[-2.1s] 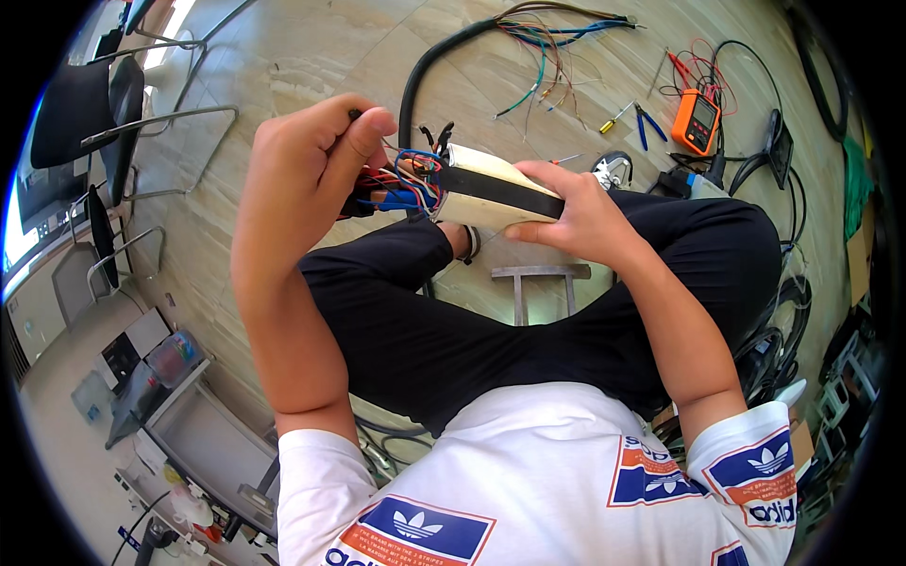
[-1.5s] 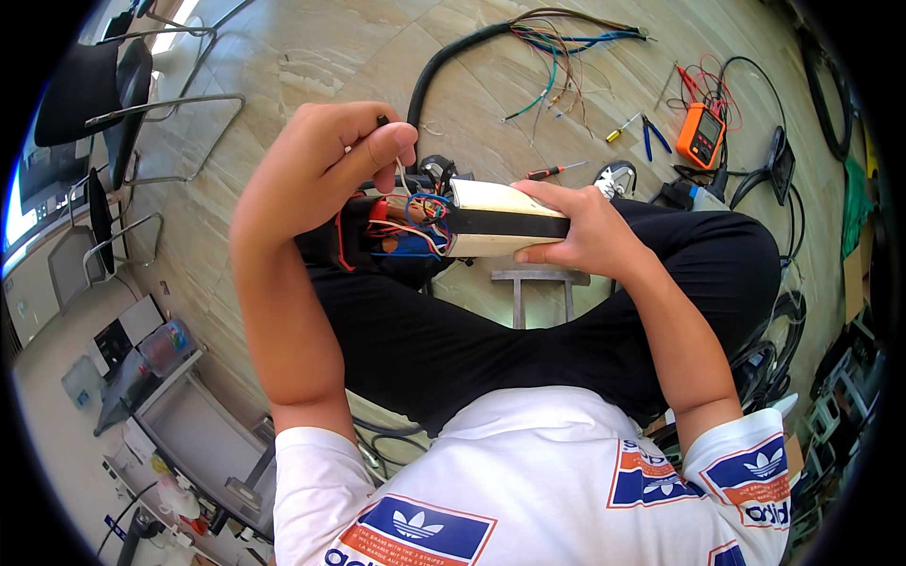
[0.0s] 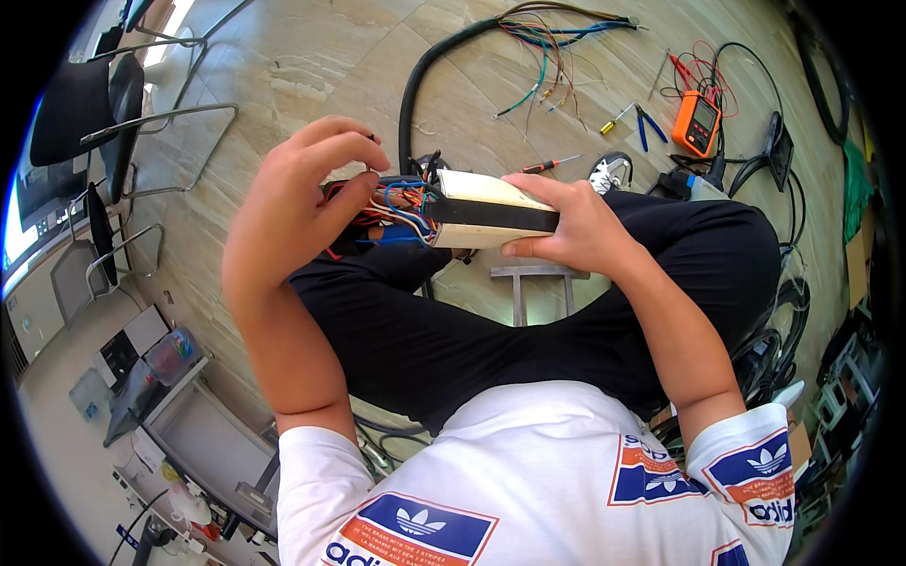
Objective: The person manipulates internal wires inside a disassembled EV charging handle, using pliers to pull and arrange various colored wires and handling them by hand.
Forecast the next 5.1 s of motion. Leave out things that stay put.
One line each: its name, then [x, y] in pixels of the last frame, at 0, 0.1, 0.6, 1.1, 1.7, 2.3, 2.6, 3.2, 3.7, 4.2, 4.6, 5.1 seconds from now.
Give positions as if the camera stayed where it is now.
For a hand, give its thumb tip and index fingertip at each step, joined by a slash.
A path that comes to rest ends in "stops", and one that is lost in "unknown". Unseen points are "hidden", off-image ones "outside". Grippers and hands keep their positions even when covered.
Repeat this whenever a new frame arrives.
white EV charging handle with black plug and exposed wires: [464, 212] [463, 213] [463, 213] [464, 210] [460, 239] [476, 277] [469, 266] stops
left hand: [371, 170]/[373, 167] [386, 186]/[388, 176] [396, 184]/[373, 169] [364, 161]/[328, 164] [352, 180]/[368, 165] [396, 267]/[425, 251] [363, 255]/[365, 241] [296, 322]/[296, 289] [351, 286]/[359, 290] [383, 270]/[403, 250] [375, 261]/[386, 243] [388, 286]/[382, 272]
right hand: [509, 254]/[504, 186] [508, 254]/[503, 187] [510, 254]/[501, 187] [508, 252]/[501, 186] [507, 271]/[500, 202] [536, 294]/[503, 219] [534, 290]/[504, 213] [531, 283]/[500, 209] stops

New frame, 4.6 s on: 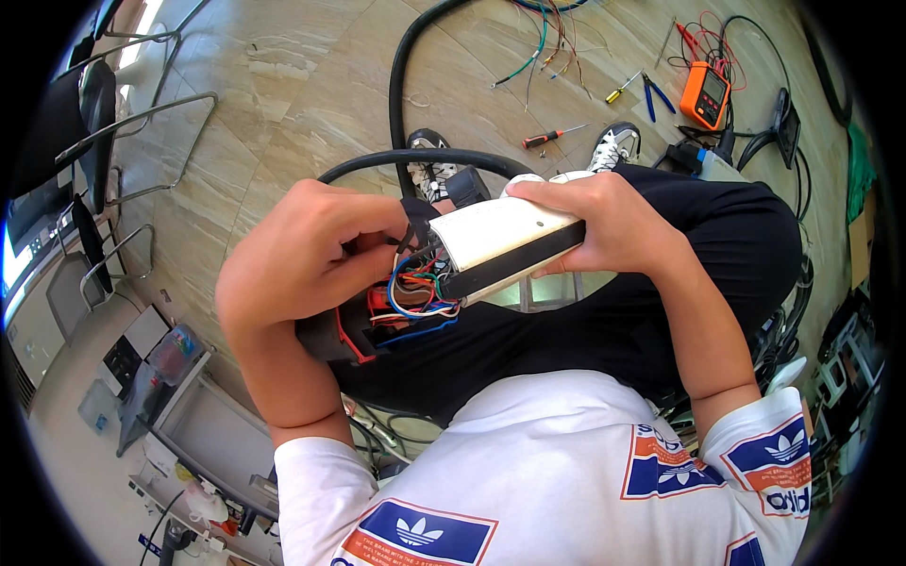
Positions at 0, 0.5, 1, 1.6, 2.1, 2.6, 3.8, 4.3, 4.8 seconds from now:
left hand: [377, 262]/[388, 241] [394, 290]/[385, 273] [406, 254]/[412, 242] [391, 272]/[423, 267] [374, 274]/[398, 273] [353, 280]/[371, 274] [399, 287]/[384, 269] [370, 316]/[363, 297] [485, 359]/[449, 318]

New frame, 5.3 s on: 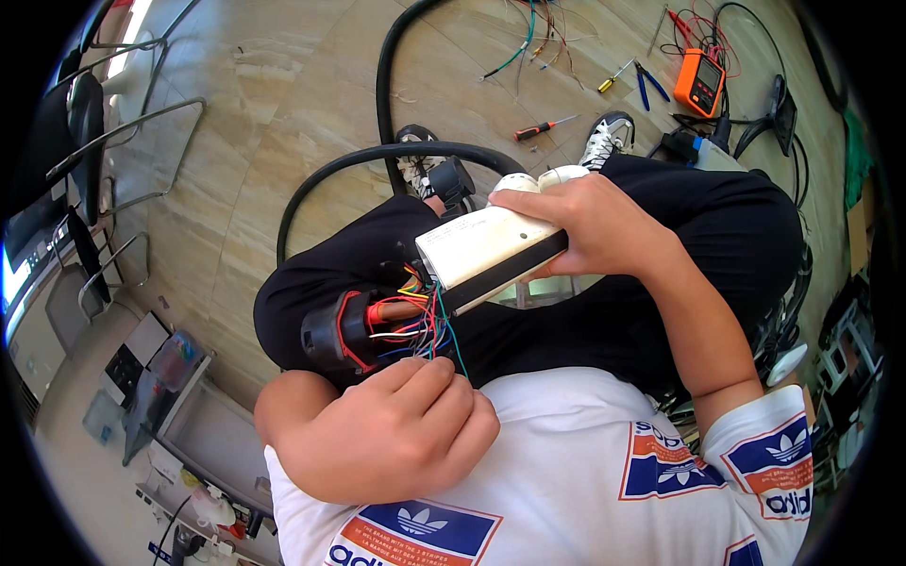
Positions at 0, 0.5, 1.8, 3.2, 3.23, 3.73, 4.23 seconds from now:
white EV charging handle with black plug and exposed wires: [470, 255] [483, 250] [478, 243] [573, 92] [576, 93] hidden outside
left hand: [451, 419]/[464, 398] [410, 298]/[457, 285] [377, 267]/[394, 231] [241, 27]/outside [250, 20]/outside unknown
right hand: [534, 271]/[495, 200] [537, 272]/[496, 201] [547, 258]/[506, 187] [605, 158]/[574, 80] [601, 156]/[575, 75] [517, 87]/outside [466, 5]/outside

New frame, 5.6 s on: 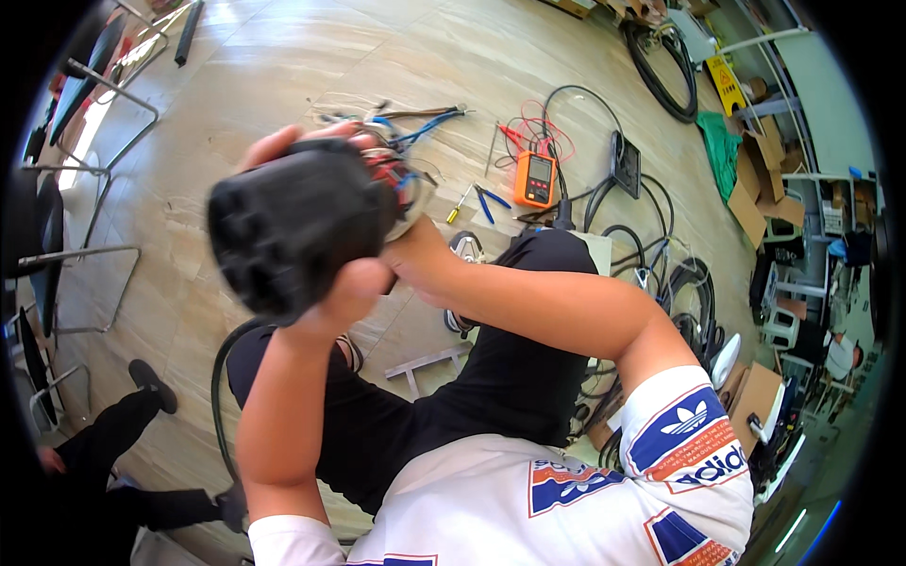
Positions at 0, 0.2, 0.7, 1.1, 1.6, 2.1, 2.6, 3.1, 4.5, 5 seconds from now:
white EV charging handle with black plug and exposed wires: [379, 191] [327, 219] [251, 269] [201, 272] [291, 138] [332, 99] [405, 97] [428, 123] [423, 115] [364, 137]
left hand: [359, 298]/[266, 129] [265, 426]/[171, 206] [184, 502]/[86, 340] unknown
right hand: [343, 255]/[350, 208] [308, 265]/[335, 197] [277, 289]/[296, 227] [247, 309]/[259, 230] [266, 211]/[301, 135] [299, 197]/[303, 146] [307, 205]/[323, 138] [325, 195]/[346, 128] [322, 193]/[355, 117] [350, 180]/[391, 110]

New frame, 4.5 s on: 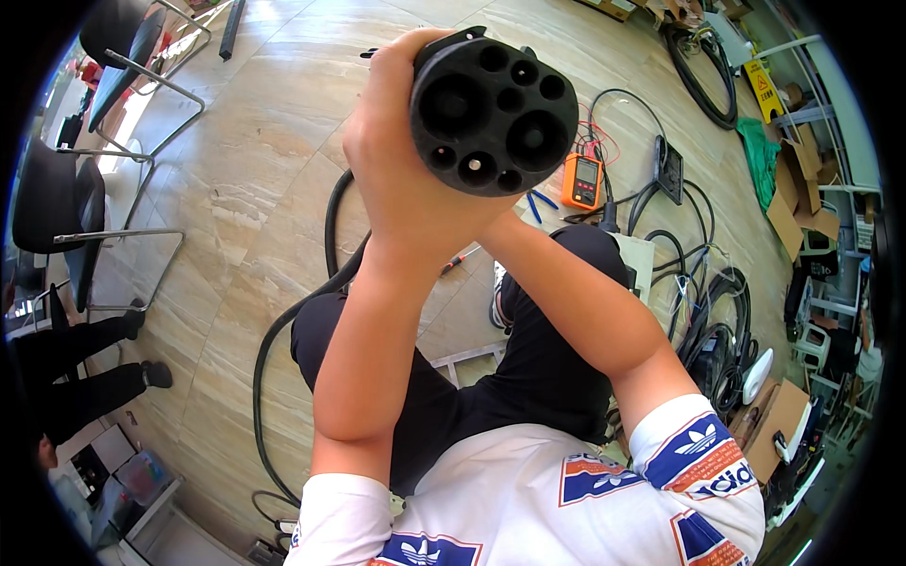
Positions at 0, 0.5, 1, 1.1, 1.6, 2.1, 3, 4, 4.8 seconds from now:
white EV charging handle with black plug and exposed wires: [493, 113] [439, 129] [527, 95] [539, 105] [476, 112] [477, 114] [663, 156] [627, 128] [326, 138]
left hand: [538, 135]/[463, 42] [643, 197]/[645, 148] [528, 200]/[549, 166] [539, 197]/[550, 161] [631, 212]/[640, 183] [620, 178]/[623, 152] [547, 159]/[556, 146] [509, 107]/[494, 88] [135, 127]/[151, 71]
right hand: [390, 181]/[421, 112] [417, 171]/[455, 107] [451, 178]/[491, 115] [462, 173]/[501, 111] [478, 186]/[518, 124] [485, 192]/[529, 127] [433, 161]/[493, 90] [415, 139]/[484, 61] [311, 194]/[403, 42]

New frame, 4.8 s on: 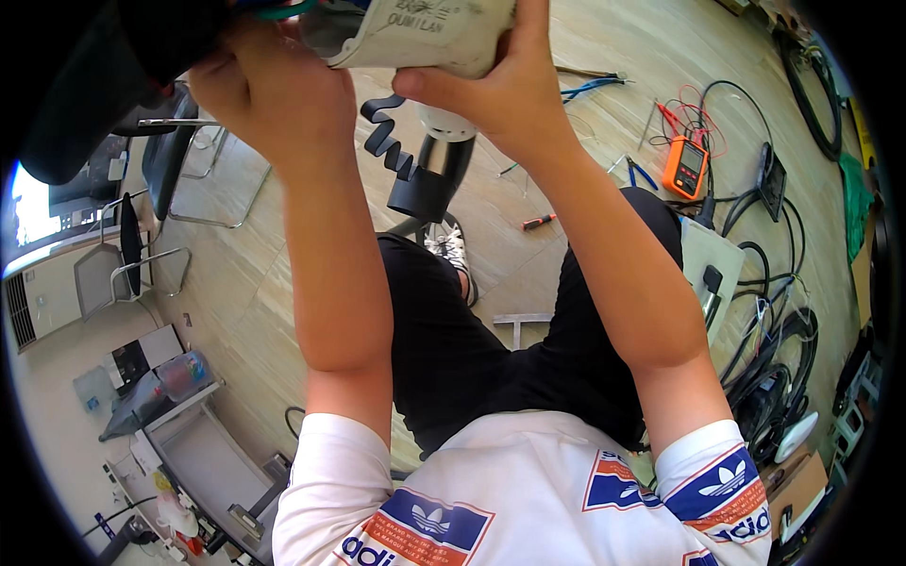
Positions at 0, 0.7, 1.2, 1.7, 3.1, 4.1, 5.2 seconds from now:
white EV charging handle with black plug and exposed wires: [418, 31] [490, 30] [497, 27] [486, 30] [497, 24] [504, 41] [672, 150]
left hand: outside outside outside outside outside [438, 19]/outside [567, 219]/[580, 120]
right hand: [397, 89]/outside [440, 42]/outside [448, 46]/outside [434, 58]/outside [469, 47]/outside [509, 79]/[522, 8] [700, 82]/[633, 21]

